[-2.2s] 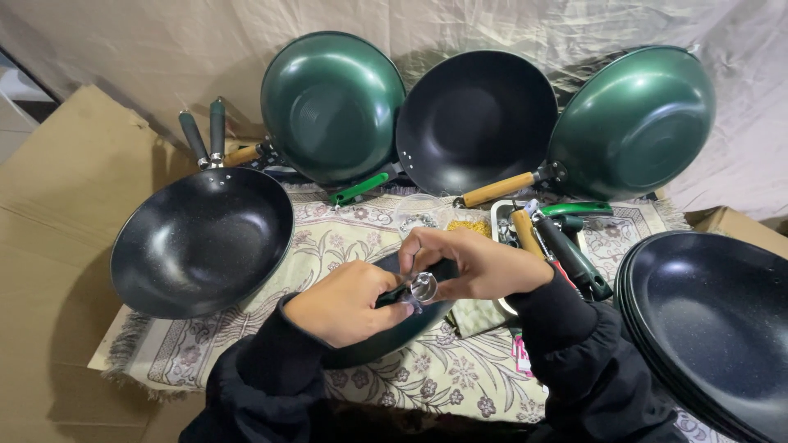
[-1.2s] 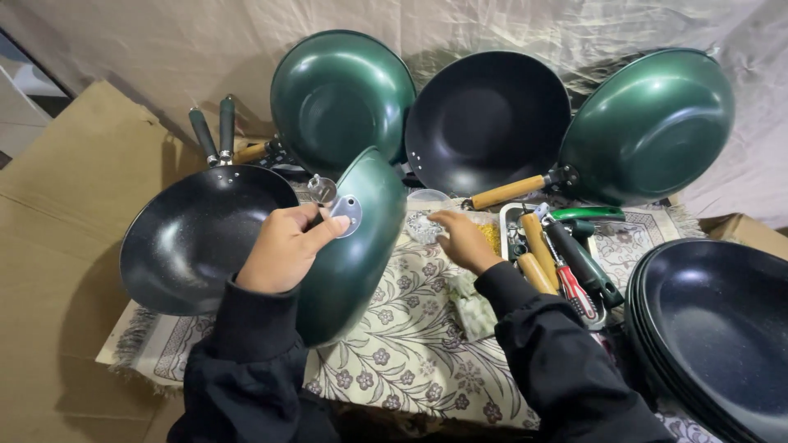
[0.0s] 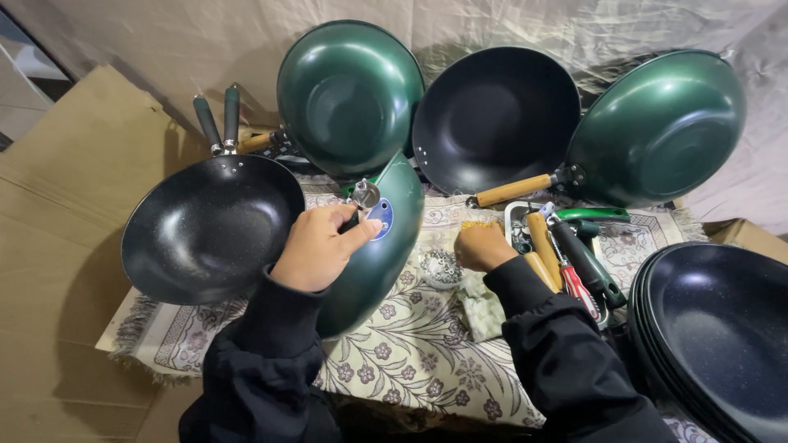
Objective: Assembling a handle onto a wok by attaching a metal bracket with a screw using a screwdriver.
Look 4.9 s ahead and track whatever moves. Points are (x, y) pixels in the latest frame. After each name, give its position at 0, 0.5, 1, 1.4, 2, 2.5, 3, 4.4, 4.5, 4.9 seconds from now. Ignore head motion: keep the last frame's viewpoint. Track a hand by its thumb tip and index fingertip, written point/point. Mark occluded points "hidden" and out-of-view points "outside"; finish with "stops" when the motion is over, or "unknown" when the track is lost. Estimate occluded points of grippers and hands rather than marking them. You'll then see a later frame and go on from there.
green wok without a handle: (373, 250) (378, 255) (381, 255) (384, 255) (385, 257) stops
metal handle bracket: (373, 207) (383, 213) (389, 216) (395, 217) (398, 220) (400, 221) (405, 222) (416, 224) stops
small silver screw: hidden hidden hidden hidden hidden hidden (447, 234) (417, 247) stops
left hand: (374, 223)/(363, 237) (382, 233)/(374, 242) (388, 235)/(382, 246) (391, 236)/(385, 249) (395, 235)/(386, 248) (396, 236)/(388, 250) (401, 237)/(393, 249) (410, 240)/(402, 253) stops
right hand: (460, 264)/(461, 259) (442, 258)/(444, 259) (443, 255)/(448, 257) (447, 254)/(449, 258) (445, 254)/(449, 259) (444, 261)/(448, 261) (443, 240)/(451, 233) (420, 249)/(417, 251) (423, 246)/(420, 244) (422, 246)/(425, 233)

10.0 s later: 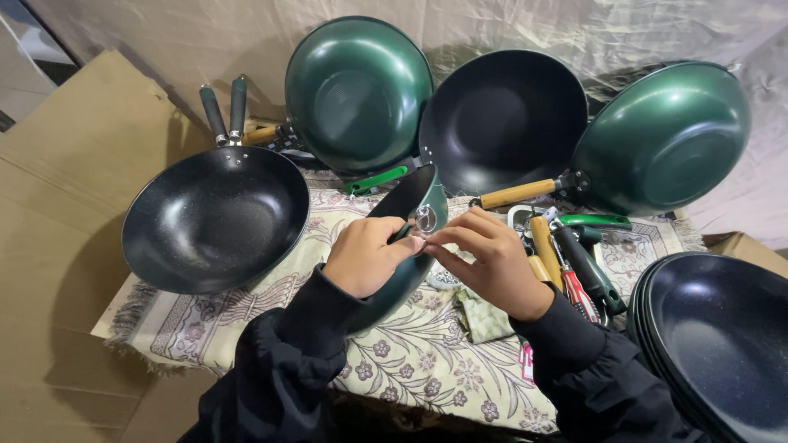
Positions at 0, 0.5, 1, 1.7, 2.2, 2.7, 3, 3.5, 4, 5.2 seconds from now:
left hand: (416, 239)/(406, 254) (416, 239)/(408, 250) (417, 235)/(409, 254) (413, 233)/(403, 254) (420, 225)/(412, 249) (420, 226)/(415, 246) (420, 227)/(415, 247) (423, 227)/(418, 244) (421, 227)/(418, 245) (402, 249)/(416, 224)

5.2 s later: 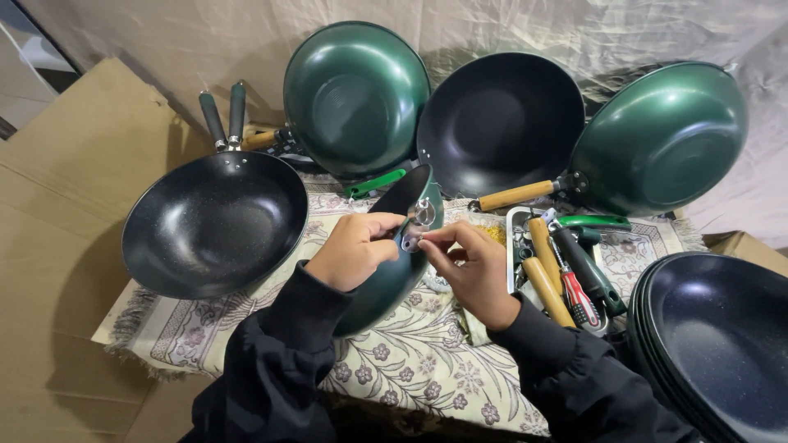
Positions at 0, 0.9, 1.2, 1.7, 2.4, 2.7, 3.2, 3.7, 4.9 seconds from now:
green wok without a handle: (387, 258) (391, 262) (392, 263) (392, 263) (392, 263) (389, 264) (379, 270) (384, 274) (374, 242)
metal handle bracket: (420, 224) (431, 234) (431, 237) (432, 238) (432, 241) (428, 240) (415, 246) (425, 263) (418, 269)
left hand: (399, 250)/(414, 225) (401, 259)/(422, 229) (400, 261)/(423, 232) (399, 262)/(421, 233) (400, 262)/(423, 234) (396, 263)/(419, 235) (379, 265)/(409, 240) (389, 280)/(416, 256) (405, 276)/(391, 281)
right hand: (423, 242)/(426, 234) (432, 242)/(431, 203) (433, 240)/(427, 211) (432, 241)/(427, 216) (429, 243)/(428, 219) (430, 244)/(426, 214) (428, 248)/(421, 215) (424, 266)/(425, 239) (421, 258)/(425, 243)

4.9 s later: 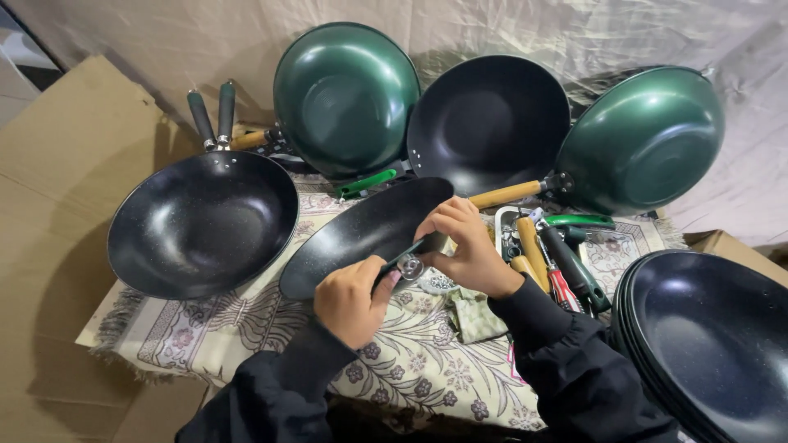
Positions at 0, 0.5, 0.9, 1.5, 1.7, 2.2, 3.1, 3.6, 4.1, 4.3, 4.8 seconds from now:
green wok without a handle: (366, 240) (360, 232) (360, 235) (363, 236) (363, 236) (361, 237) (354, 247) stops
metal handle bracket: (409, 267) (369, 240) (377, 252) (384, 256) (385, 257) (382, 256) (398, 272) stops
left hand: (396, 273)/(382, 278) (359, 250)/(352, 258) (366, 260)/(361, 269) (371, 263)/(365, 273) (372, 263)/(367, 273) (369, 264)/(364, 273) (384, 277)/(374, 286) stops
right hand: (412, 256)/(416, 241) (442, 229)/(444, 216) (437, 263)/(431, 259) (435, 268)/(435, 267) (434, 268)/(436, 265) (464, 224)/(469, 218) (384, 255)/(386, 252) (387, 259)/(388, 263) (392, 254)/(393, 258) (395, 257)/(395, 259) (394, 259)/(385, 257)

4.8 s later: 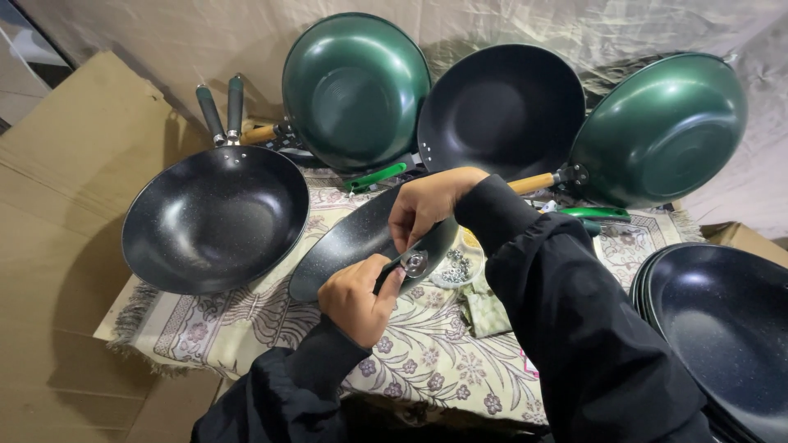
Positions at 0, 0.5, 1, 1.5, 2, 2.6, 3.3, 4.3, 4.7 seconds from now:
metal handle bracket: (414, 261) (409, 258) (413, 269) (417, 286) (413, 280) (402, 270) stops
left hand: (399, 266)/(389, 279) (396, 264)/(386, 275) (401, 278)/(389, 269) (407, 293)/(409, 273) (404, 284)/(410, 262) (400, 274)/(398, 254) stops
right hand: (409, 251)/(399, 249) (425, 236)/(396, 234) (417, 256)/(405, 242) (418, 268)/(407, 248) (417, 256)/(421, 211) (454, 259)/(454, 260) stops

